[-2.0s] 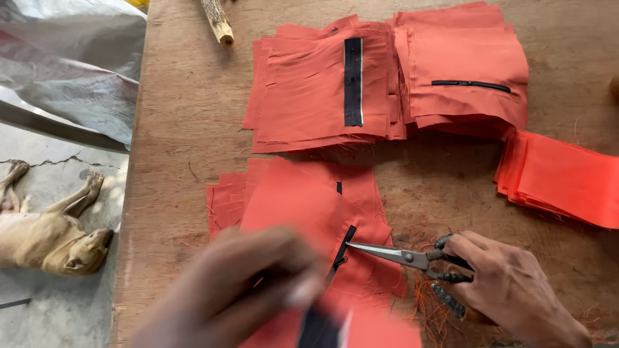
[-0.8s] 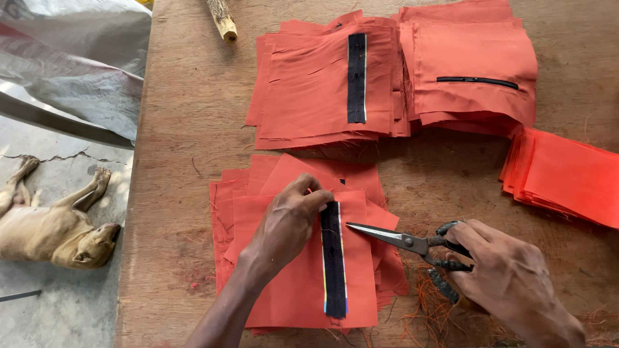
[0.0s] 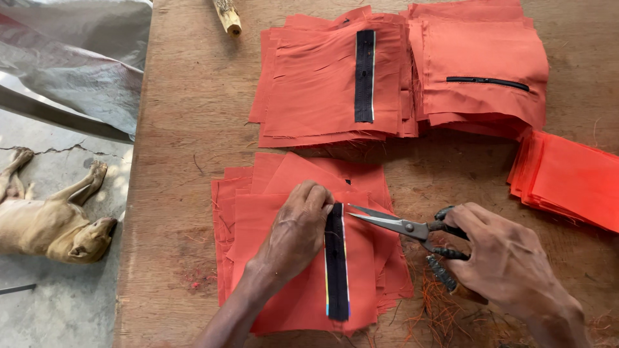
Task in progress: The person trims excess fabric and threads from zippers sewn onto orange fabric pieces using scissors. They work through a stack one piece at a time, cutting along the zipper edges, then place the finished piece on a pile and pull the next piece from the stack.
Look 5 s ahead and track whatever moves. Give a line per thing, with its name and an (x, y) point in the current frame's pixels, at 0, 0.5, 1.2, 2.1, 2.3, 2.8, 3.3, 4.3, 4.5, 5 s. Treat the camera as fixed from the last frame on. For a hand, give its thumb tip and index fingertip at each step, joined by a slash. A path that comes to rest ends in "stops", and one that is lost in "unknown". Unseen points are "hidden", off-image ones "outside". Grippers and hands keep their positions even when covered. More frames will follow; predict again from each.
metal scissors with wrapped handles: (411, 228) (397, 231) (416, 244) (411, 241) (407, 239) (423, 234) (482, 217) (445, 250) (420, 252) (407, 250)
left hand: (331, 208)/(326, 206) (333, 209)/(327, 210) (321, 240)/(332, 230) (323, 221)/(328, 209) (326, 212)/(323, 212) (309, 204)/(307, 204) (414, 273)/(457, 257) (344, 267)/(330, 233) (352, 274)/(333, 237) (327, 234)/(321, 239)
right hand: (449, 259)/(449, 222) (435, 258)/(435, 228) (458, 272)/(458, 247) (448, 271)/(453, 237) (445, 268)/(446, 229) (461, 267)/(461, 236) (517, 257)/(537, 215) (494, 286)/(496, 241) (462, 283)/(466, 241) (457, 280)/(445, 240)

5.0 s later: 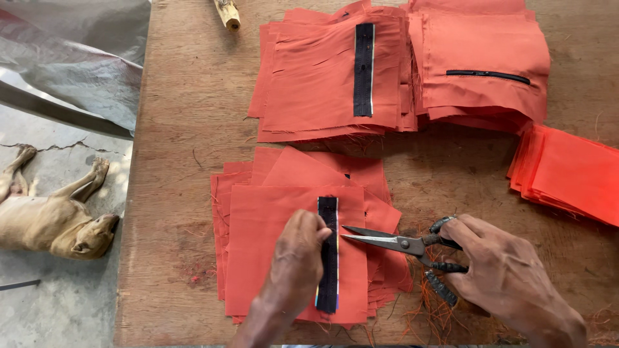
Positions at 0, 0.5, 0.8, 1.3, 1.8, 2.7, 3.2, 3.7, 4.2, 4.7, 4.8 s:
metal scissors with wrapped handles: (406, 245) (408, 243) (408, 243) (406, 242) (406, 242) (401, 229) (395, 224) (464, 216) (506, 237) (497, 234) (497, 232)
left hand: (326, 228)/(320, 233) (317, 228)/(321, 220) (332, 242)/(325, 236) (319, 219)/(310, 223) (325, 228)/(321, 233) (324, 209)/(320, 200) (325, 207)/(321, 197) (386, 249)/(387, 232) (435, 266)/(434, 247) (402, 255)/(450, 233) (414, 256)/(440, 229)
right hand: (457, 274)/(445, 235) (454, 270)/(448, 234) (451, 271)/(447, 234) (445, 270)/(445, 237) (453, 270)/(446, 238) (446, 258)/(443, 225) (424, 245)/(429, 218) (493, 240)/(511, 216) (536, 247)/(567, 235) (525, 253)/(551, 240) (527, 246)/(556, 235)

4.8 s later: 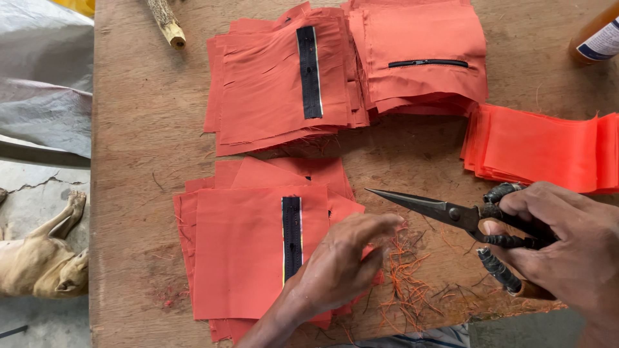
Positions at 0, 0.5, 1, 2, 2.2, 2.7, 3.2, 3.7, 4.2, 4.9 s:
metal scissors with wrapped handles: (456, 214) (449, 210) (445, 206) (451, 206) (452, 209) (452, 212) (455, 214) (451, 216) (444, 207) (504, 212)
left hand: (379, 248)/(397, 218) (386, 279)/(406, 214) (354, 248)/(387, 203) (385, 248)/(403, 218) (397, 237)/(405, 220) (383, 243)/(410, 212) (409, 258)/(412, 173) (358, 230)/(373, 196) (361, 213)/(358, 193) (375, 198)/(380, 185)
right hand: (484, 223)/(507, 209) (473, 224)/(495, 203) (467, 222)/(488, 197) (473, 223)/(496, 200) (476, 224)/(496, 206) (475, 229)/(493, 210) (477, 229)/(497, 211) (472, 233)/(488, 215) (466, 224)/(482, 209) (519, 235)/(542, 223)

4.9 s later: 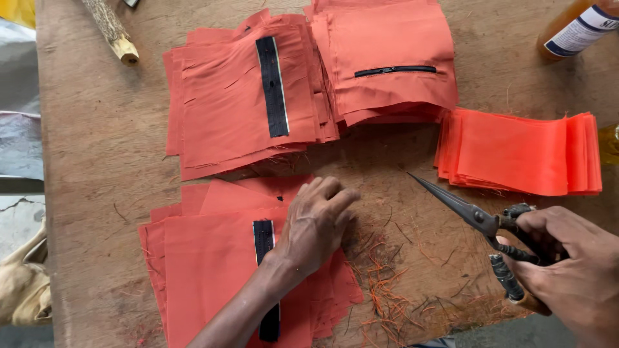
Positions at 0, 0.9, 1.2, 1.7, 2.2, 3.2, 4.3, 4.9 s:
metal scissors with wrapped handles: (480, 217) (476, 213) (472, 216) (414, 221) (405, 211) (424, 190) (422, 233) (393, 226)
orange fabric piece with black zipper: (235, 282) (235, 282) (235, 282) (232, 285) (229, 282) (249, 107) (242, 108) (242, 108)
orange fabric piece with black zipper: (232, 199) (232, 199) (232, 199) (244, 197) (248, 195) (266, 251) (266, 251) (265, 237)
left hand: (350, 213)/(354, 200) (367, 231)/(364, 205) (303, 214)/(302, 173) (263, 240)/(256, 213) (256, 225)/(256, 214) (268, 22)/(268, 21) (282, 288)/(283, 252) (291, 248)/(281, 226)
right hand: (496, 241)/(517, 228) (496, 236)/(513, 220) (485, 241)/(502, 227) (436, 238)/(455, 218) (425, 227)/(442, 207) (441, 210)/(451, 190) (445, 249)/(458, 225) (412, 246)/(420, 227)

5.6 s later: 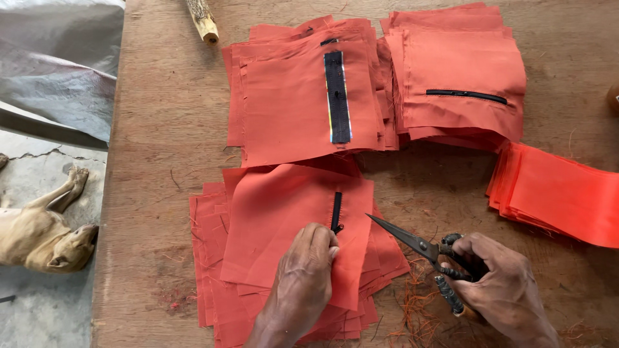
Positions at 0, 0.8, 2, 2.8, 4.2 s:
metal scissors with wrapped handles: (426, 247) (427, 249) (399, 265) (448, 250) (391, 281)
left hand: (333, 250)/(330, 247) (331, 246)/(335, 232) (334, 241)/(336, 231) (383, 305)/(399, 288) (324, 277)/(323, 274)
right hand: (439, 271)/(457, 255) (441, 271)/(462, 255) (431, 288)/(434, 257) (482, 278)/(494, 254) (435, 292)/(432, 269)

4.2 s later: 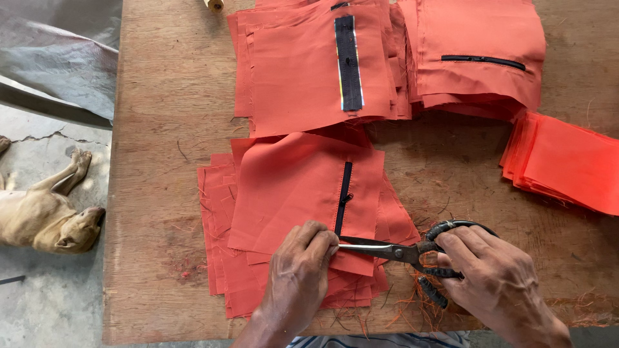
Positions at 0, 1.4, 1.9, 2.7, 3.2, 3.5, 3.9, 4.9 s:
metal scissors with wrapped handles: (400, 253) (435, 228) (444, 219) (446, 219) (459, 212) (441, 225) (396, 229) (399, 219)
orange fabric piece with black zipper: (308, 201) (308, 201) (308, 201) (308, 191) (291, 260) (292, 252) stops
left hand: (333, 247)/(334, 244) (320, 250)/(328, 236) (383, 313)/(394, 293) (309, 244)/(309, 240) (314, 191)/(311, 184) (300, 185)/(301, 172) (303, 193)/(323, 176) (321, 197)/(321, 193)
right hand: (445, 263)/(443, 240) (468, 247)/(484, 227) (478, 242)/(493, 219) (474, 237)/(494, 219) (488, 241)/(509, 215) (478, 250)/(489, 223) (420, 246)/(435, 225) (435, 248)/(438, 211)

